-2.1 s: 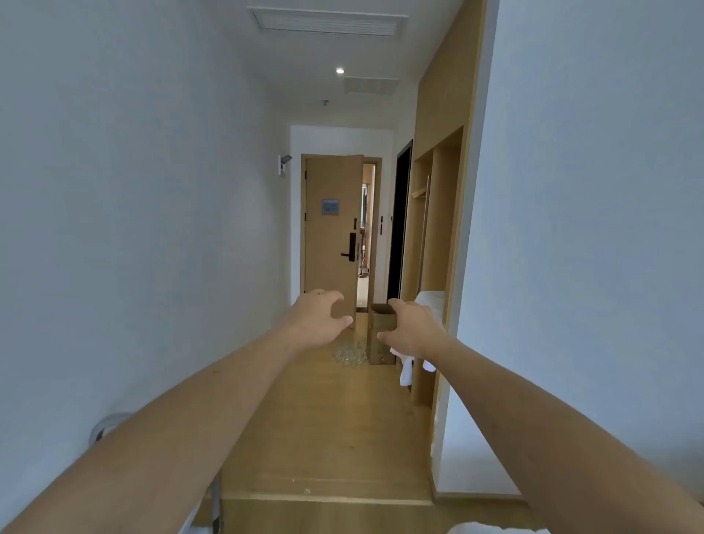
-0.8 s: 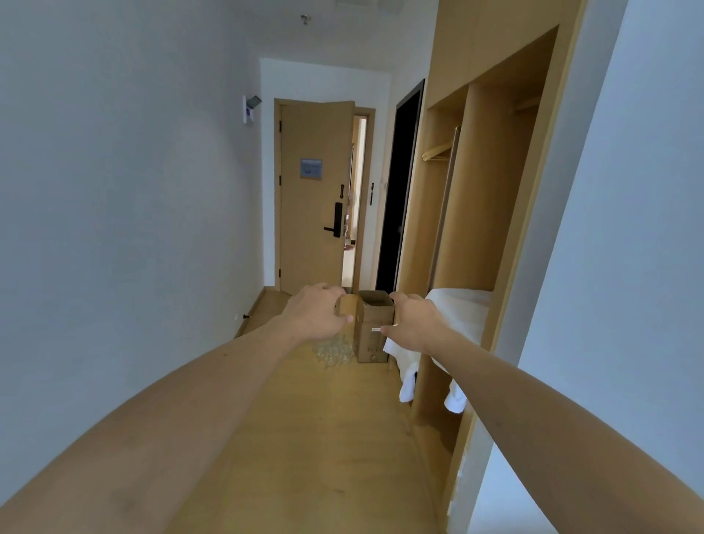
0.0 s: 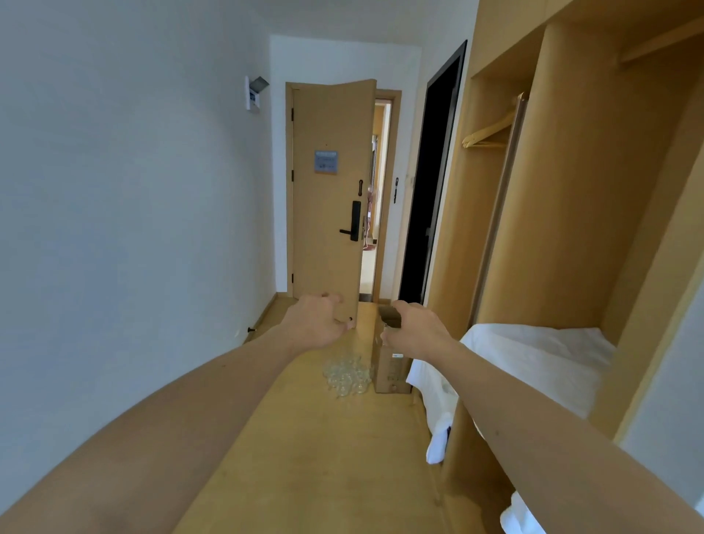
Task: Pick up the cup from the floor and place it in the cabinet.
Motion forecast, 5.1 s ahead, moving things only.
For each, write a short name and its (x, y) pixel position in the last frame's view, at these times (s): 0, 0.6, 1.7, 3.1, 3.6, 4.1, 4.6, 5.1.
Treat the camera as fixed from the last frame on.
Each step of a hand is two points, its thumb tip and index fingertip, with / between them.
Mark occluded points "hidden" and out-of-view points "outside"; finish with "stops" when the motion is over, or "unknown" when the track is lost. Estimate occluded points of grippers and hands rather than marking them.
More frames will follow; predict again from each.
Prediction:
left hand: (349, 323)/(339, 298) (359, 276)/(357, 262) (355, 235)/(351, 227) (412, 243)/(416, 239) (432, 267)/(441, 265) (442, 290)/(450, 289) (446, 314)/(453, 314) (443, 336)/(448, 337)
right hand: (383, 334)/(390, 308) (382, 291)/(388, 276) (369, 245)/(373, 235) (418, 250)/(430, 247) (431, 275)/(446, 277) (442, 297)/(457, 302) (447, 325)/(459, 332) (447, 349)/(459, 357)

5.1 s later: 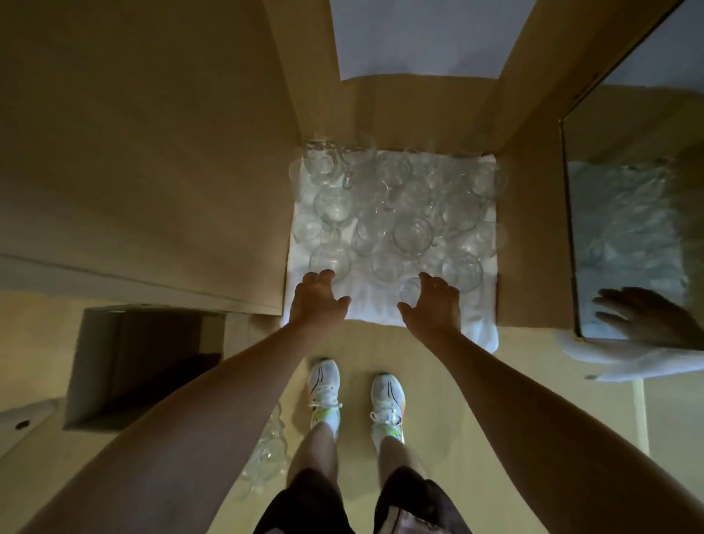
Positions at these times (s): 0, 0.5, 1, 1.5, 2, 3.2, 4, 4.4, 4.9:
dimpled glass mug with handle: (330, 262) (330, 262) (329, 263) (341, 282) (327, 267) (523, 448) outside outside outside
tall clear glass tumbler: (411, 292) (411, 292) (409, 295) (423, 306) (430, 275) outside hidden hidden outside
left hand: (347, 296)/(331, 272) (339, 301)/(319, 288) (334, 287)/(332, 292) (337, 308)/(339, 314) (326, 288)/(326, 301) outside unknown
right hand: (400, 303)/(421, 278) (395, 305)/(415, 274) (399, 307)/(416, 278) (407, 319)/(427, 284) (414, 301)/(445, 245) unknown

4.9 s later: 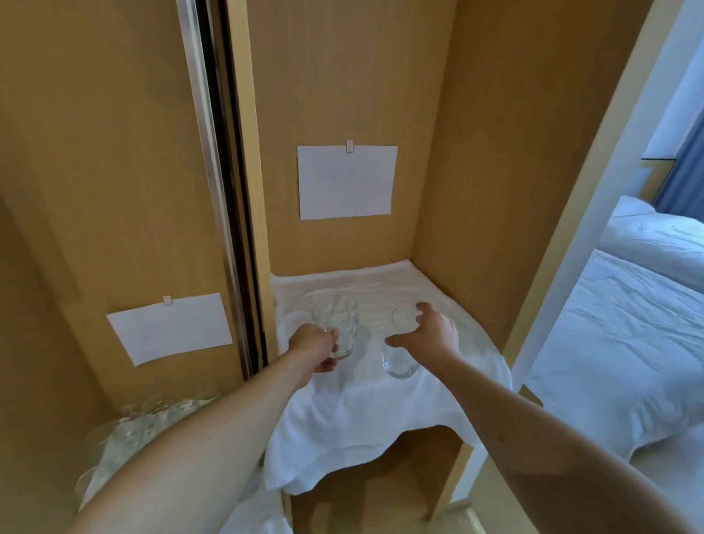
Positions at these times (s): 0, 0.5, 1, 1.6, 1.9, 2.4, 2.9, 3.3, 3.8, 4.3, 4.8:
dimpled glass mug with handle: (336, 325) (339, 306) (331, 301) (328, 305) (329, 296) (298, 277) (300, 274) (304, 281) (297, 276) stops
tall clear glass tumbler: (403, 342) (387, 314) (375, 297) (369, 298) (365, 288) (369, 294) (368, 296) (369, 295) (362, 286) (350, 265) (320, 256)
left hand: (334, 329)/(332, 336) (337, 310)/(337, 316) (338, 310)/(330, 318) (333, 322)/(317, 308) (348, 308)/(325, 296) (307, 285)/(298, 263) (318, 281)/(310, 269) (311, 270)/(307, 259) (308, 271)/(290, 253) stops
right hand: (383, 338)/(417, 304) (372, 311)/(394, 282) (363, 296)/(375, 270) (362, 324)/(372, 302) (357, 309)/(369, 297) (360, 308)/(369, 298) (357, 311)/(369, 299) (359, 310)/(371, 298) (354, 304)/(365, 289) (353, 276)/(351, 247) (331, 270)/(318, 244)

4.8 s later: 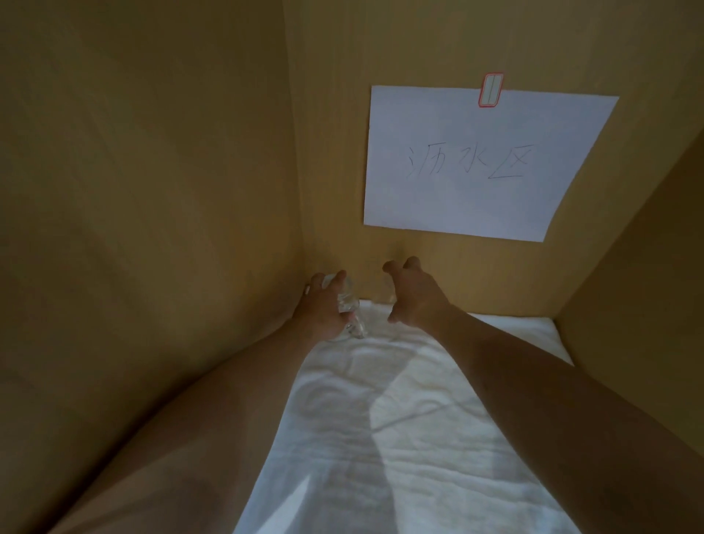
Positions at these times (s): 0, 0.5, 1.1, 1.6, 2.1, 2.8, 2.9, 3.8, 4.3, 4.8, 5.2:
left hand: (352, 311)/(341, 269) (353, 310)/(341, 267) (383, 337)/(354, 284) (412, 485)/(357, 402) outside unknown
right hand: (393, 321)/(386, 267) (385, 318)/(374, 259) (426, 375)/(435, 302) outside/(471, 423) outside outside outside outside outside outside outside

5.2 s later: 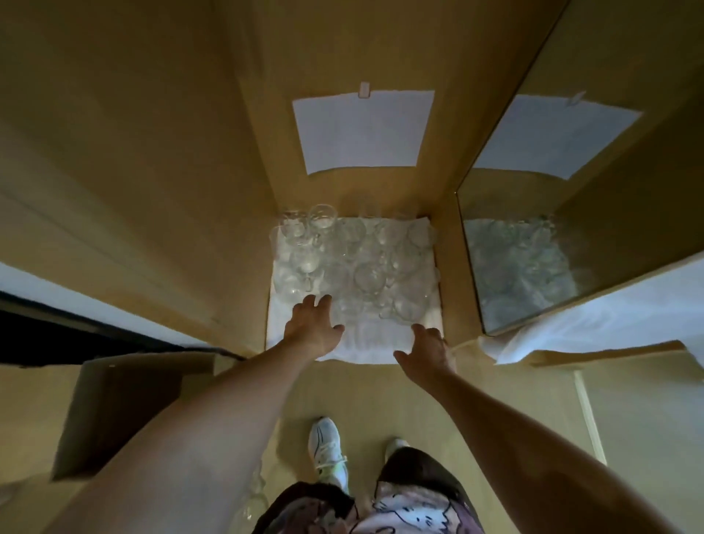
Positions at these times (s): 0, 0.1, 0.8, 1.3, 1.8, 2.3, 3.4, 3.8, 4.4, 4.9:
tall clear glass tumbler: hidden (350, 307) (350, 307) (350, 307) (351, 306) (346, 306) (334, 212) (329, 119) hidden hidden
dimpled glass mug with handle: (410, 305) (410, 305) (410, 305) (410, 305) (403, 307) (403, 316) (425, 235) (519, 191) hidden hidden
left hand: (342, 323)/(326, 294) (342, 325)/(327, 296) (348, 315)/(329, 288) (355, 325)/(329, 296) (358, 319)/(340, 293) (357, 317)/(337, 296) (360, 227)/(322, 180) (401, 88)/(302, 29) unknown
right hand: (395, 350)/(413, 330) (393, 353)/(410, 335) (389, 320)/(407, 309) (393, 315)/(418, 293) (389, 318)/(419, 295) (391, 331)/(416, 307) (389, 261)/(453, 196) (452, 199)/(638, 51) unknown

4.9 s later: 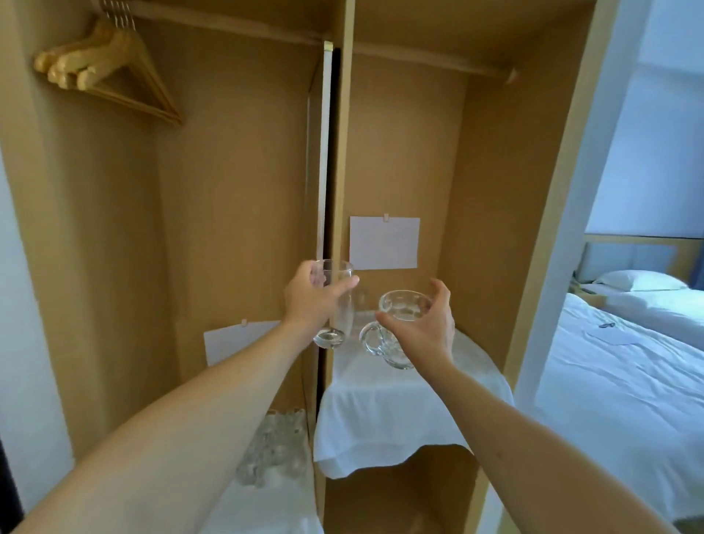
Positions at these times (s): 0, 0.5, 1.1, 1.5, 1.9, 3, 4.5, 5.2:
tall clear glass tumbler: (331, 304) (416, 315) (407, 313) (390, 311) (384, 315) (383, 316) (381, 312) (382, 311)
dimpled glass mug with handle: (403, 328) (480, 343) (453, 327) (432, 322) (418, 327) (415, 319) (385, 306) (383, 303)
left hand: (357, 277)/(331, 268) (443, 293)/(415, 282) (425, 298)/(405, 295) (406, 299)/(388, 296) (397, 303)/(378, 301) (391, 314)/(375, 306) stops
right hand: (376, 313)/(428, 277) (451, 324)/(501, 298) (433, 316)/(468, 298) (415, 311)/(443, 297) (403, 318)/(427, 303) (403, 320)/(421, 306) (385, 315)/(380, 293) (379, 308)/(382, 292)

